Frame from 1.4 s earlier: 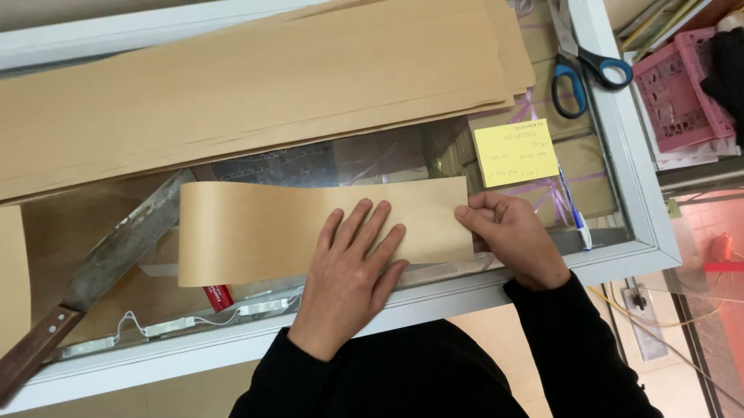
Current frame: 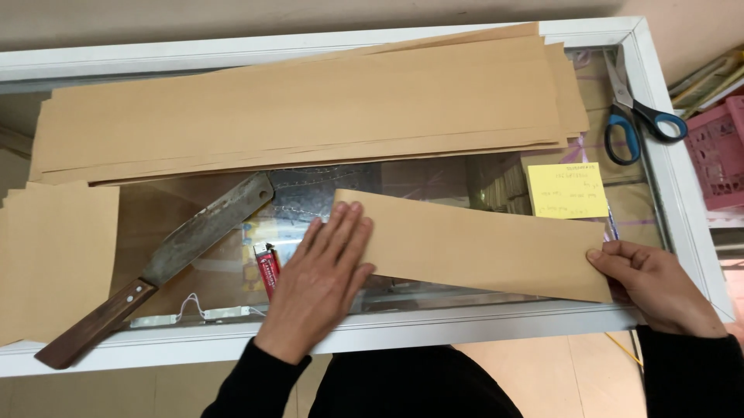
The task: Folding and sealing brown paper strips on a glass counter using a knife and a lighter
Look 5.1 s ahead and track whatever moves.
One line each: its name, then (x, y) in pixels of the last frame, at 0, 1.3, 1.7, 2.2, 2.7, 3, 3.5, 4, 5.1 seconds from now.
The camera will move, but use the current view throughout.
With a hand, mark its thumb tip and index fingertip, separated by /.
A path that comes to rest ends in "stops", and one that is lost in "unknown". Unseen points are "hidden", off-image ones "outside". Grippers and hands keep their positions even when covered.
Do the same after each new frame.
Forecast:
brown paper strip: (471, 246) (464, 253) (439, 259) (442, 259) (446, 258) (447, 254) (448, 251) (447, 254) (445, 258)
red lighter: (269, 269) (269, 269) (269, 269) (269, 266) (270, 262) (274, 245) (289, 218) (285, 192) (257, 297)
left hand: (376, 270)/(370, 216) (339, 286)/(340, 236) (335, 288)/(334, 238) (306, 280)/(302, 223) (282, 274)/(280, 248) (300, 247)/(301, 233) (304, 223)/(302, 213) (303, 196)/(300, 191) (295, 287)/(298, 274)
right hand: (592, 254)/(594, 263) (592, 254)/(596, 266) (491, 261)/(491, 225) (340, 262)/(344, 233) (334, 275)/(336, 246) (331, 280)/(333, 245) (330, 279)/(329, 249) (326, 280)/(330, 248) (327, 285)/(332, 249)

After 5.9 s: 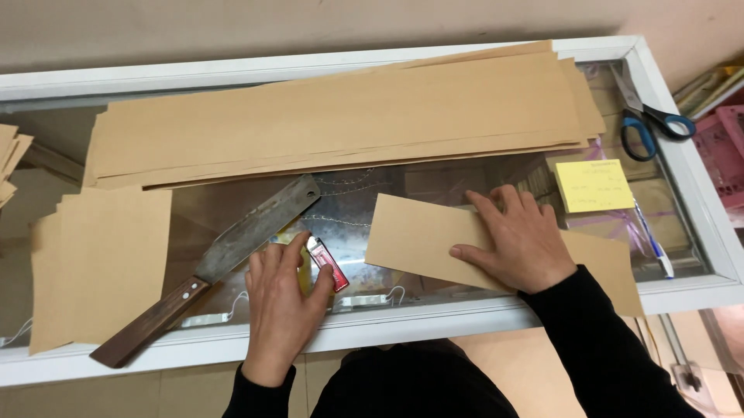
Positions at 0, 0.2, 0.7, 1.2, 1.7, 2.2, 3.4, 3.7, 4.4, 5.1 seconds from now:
brown paper strip: (500, 250) (503, 256) (456, 276) (439, 285) (471, 261) (492, 262) (468, 260) (457, 266) (477, 268) (467, 275)
large knife with wooden handle: (216, 262) (216, 262) (216, 262) (216, 262) (215, 265) (269, 264) (355, 258) (378, 249) (370, 263) (387, 259)
left hand: (326, 269)/(308, 232) (328, 268)/(306, 226) (359, 252)/(362, 250) (367, 267)/(369, 274) (219, 291)/(183, 261) (264, 298)/(237, 266) (355, 280)/(334, 252) (371, 272)/(355, 247) (363, 289)/(346, 258) (383, 282)/(364, 256)
right hand: (451, 251)/(470, 195) (452, 253)/(474, 200) (469, 270)/(469, 276) (439, 298)/(431, 298) (475, 257)/(463, 259) (496, 246)/(482, 250) (469, 259)/(461, 263) (461, 273)/(453, 277) (485, 281)/(474, 281) (474, 285)/(466, 289)

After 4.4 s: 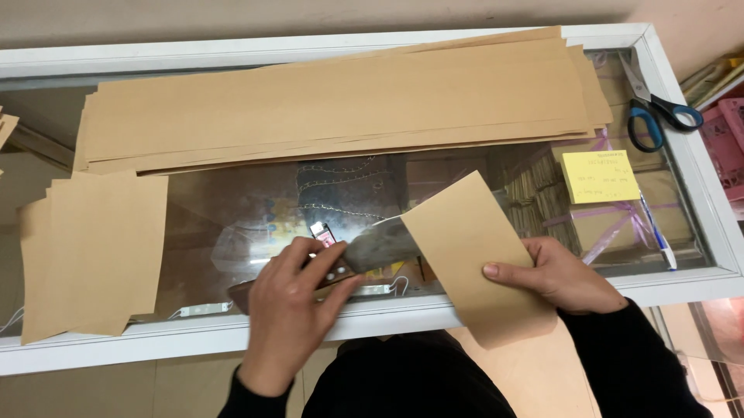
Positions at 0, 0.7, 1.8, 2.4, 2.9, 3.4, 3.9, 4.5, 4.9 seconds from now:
brown paper strip: (479, 258) (469, 265) (468, 265) (487, 265) (471, 270) (480, 271) (507, 240) (441, 171) (435, 130)
large knife with wooden handle: (370, 252) (388, 248) (390, 244) (352, 246) (388, 239) (350, 237) (217, 209) (198, 218) (198, 218)
left hand: (363, 279)/(345, 246) (383, 272)/(363, 244) (382, 265)/(366, 237) (338, 275)/(323, 240) (378, 265)/(363, 236) (337, 264)/(321, 231) (220, 239)/(187, 220) (321, 263)/(310, 229) (381, 255)/(349, 202)
right hand: (487, 271)/(474, 271) (476, 275)/(466, 279) (474, 276)/(461, 277) (492, 275)/(482, 279) (477, 285)/(469, 287) (486, 285)/(476, 290) (496, 220)/(480, 208) (445, 144)/(438, 138) (442, 141)/(427, 110)

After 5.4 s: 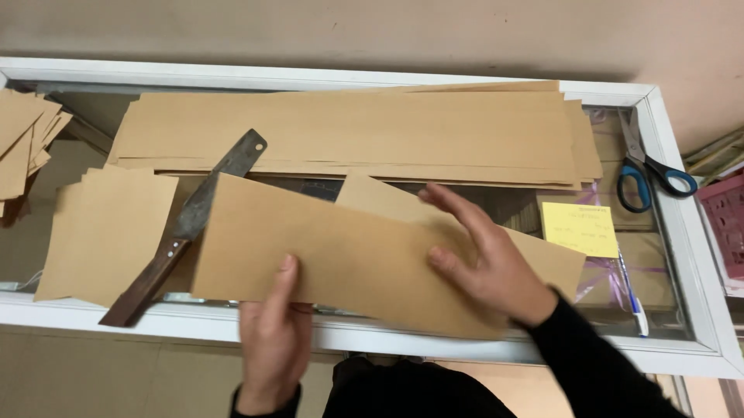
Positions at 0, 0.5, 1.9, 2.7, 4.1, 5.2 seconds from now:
brown paper strip: (355, 258) (318, 265) (386, 250) (386, 260) (386, 259) (427, 261)
left hand: (287, 265)/(264, 227) (231, 259)/(222, 242) (407, 295)/(402, 257) (343, 265)/(348, 228) (345, 263)/(351, 230) (383, 269)/(386, 233)
right hand: (430, 252)/(432, 187) (463, 282)/(467, 284) (438, 260)/(448, 276) (440, 263)/(446, 279) (440, 263)/(446, 277) (481, 259)/(496, 282)

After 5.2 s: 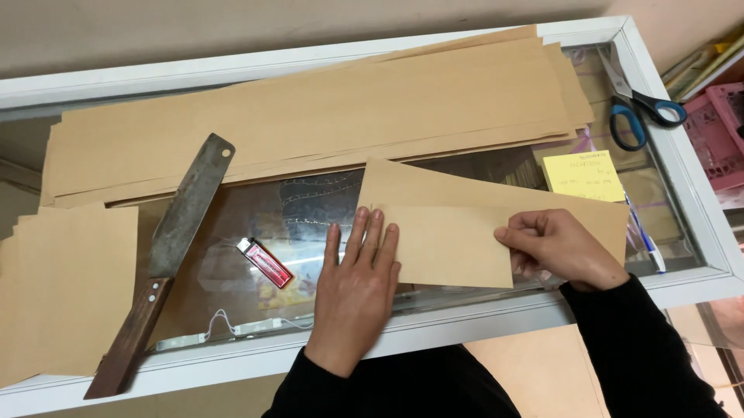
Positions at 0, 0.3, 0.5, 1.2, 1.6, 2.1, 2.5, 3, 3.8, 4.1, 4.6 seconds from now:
red lighter: (265, 262) (265, 262) (265, 262) (265, 262) (297, 246) (364, 223) (366, 194) (363, 201) (360, 279) (319, 277) (319, 268)
left hand: (399, 264)/(394, 225) (395, 267)/(394, 225) (394, 267)/(394, 225) (305, 261)/(283, 232) (305, 259)/(282, 227) (365, 231)/(364, 222) (367, 200)/(361, 190) (364, 210)/(361, 196) (361, 287)/(360, 269) (319, 280)/(307, 239) (317, 273)/(302, 231)
right hand: (495, 231)/(516, 252) (492, 233)/(514, 250) (513, 217)/(530, 230) (390, 257)/(389, 220) (386, 273)/(388, 237) (380, 275)/(384, 235) (378, 278)/(384, 238) (381, 274)/(382, 237) (392, 274)/(390, 239) (431, 254)/(439, 199) (449, 229)/(462, 225)

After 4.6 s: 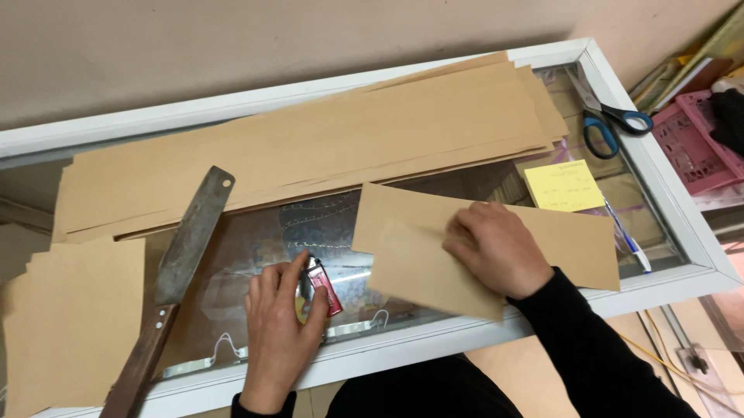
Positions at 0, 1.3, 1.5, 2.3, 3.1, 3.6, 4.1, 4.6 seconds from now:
brown paper strip: (439, 269) (458, 242) (463, 239) (510, 233) (454, 256) (459, 261) (486, 267) (465, 277)
large knife with wooden handle: (172, 284) (172, 284) (182, 276) (353, 258) (384, 247) (381, 254) (342, 276) (394, 264)
left hand: (321, 292)/(305, 252) (185, 317)/(150, 295) (194, 314)/(156, 279) (341, 288)/(322, 265) (382, 272)/(356, 246) (378, 280)/(355, 251) (339, 306)/(314, 271) (395, 284)/(374, 254)
right hand: (445, 242)/(456, 237) (468, 248)/(456, 256) (475, 244)/(460, 245) (523, 238)/(499, 239) (464, 267)/(451, 265) (470, 271)/(457, 270) (493, 274)/(488, 279) (479, 286)/(464, 285)

